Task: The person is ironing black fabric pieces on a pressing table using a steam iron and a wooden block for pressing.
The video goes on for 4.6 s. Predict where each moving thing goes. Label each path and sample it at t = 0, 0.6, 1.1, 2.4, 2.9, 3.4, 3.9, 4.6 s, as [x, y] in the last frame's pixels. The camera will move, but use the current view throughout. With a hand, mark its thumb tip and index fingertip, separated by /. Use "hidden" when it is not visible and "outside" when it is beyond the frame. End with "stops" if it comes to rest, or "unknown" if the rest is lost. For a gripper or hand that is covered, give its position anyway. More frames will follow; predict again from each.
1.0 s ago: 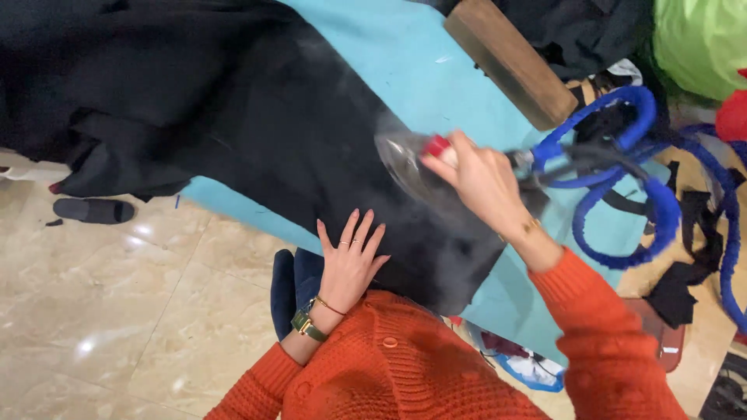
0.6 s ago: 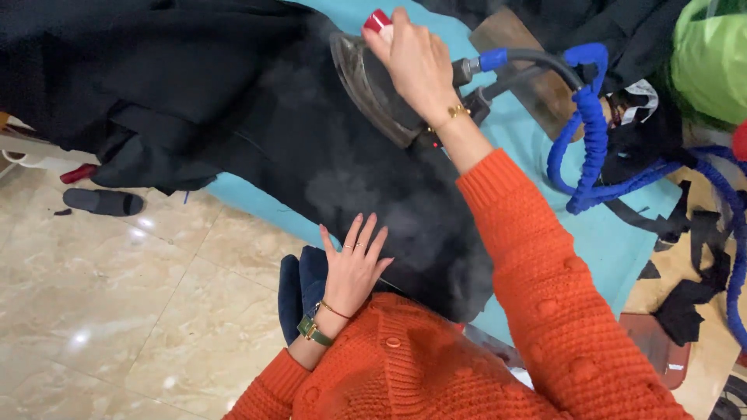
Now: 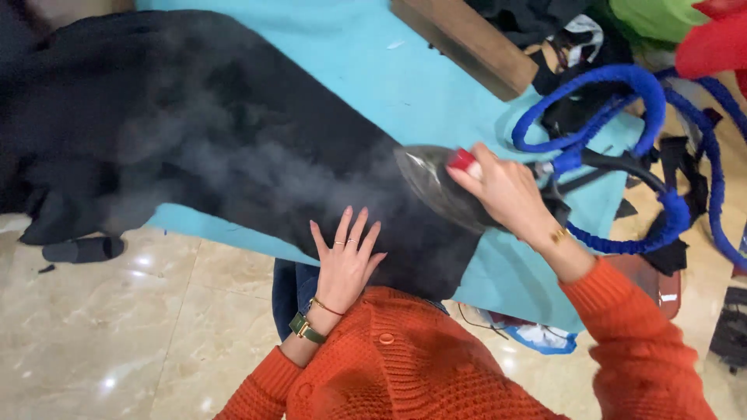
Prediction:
steam iron with red handle and blue hose: [465, 189] [574, 257] [583, 250] [583, 250] [583, 250] [583, 250] [583, 250] [574, 252]
black trouser fabric piece: [228, 140] [228, 140] [228, 140] [353, 213] [357, 232] [286, 226] [307, 182] [285, 166]
left hand: [387, 251]/[380, 223] [398, 244]/[396, 219] [77, 50]/[62, 29] [310, 146]/[312, 138] [272, 156]/[276, 152] [188, 53]/[193, 36] [297, 63]/[305, 53] [396, 237]/[385, 198]
right hand: [450, 174]/[474, 165] [583, 239]/[601, 233] [435, 154]/[438, 135] unknown

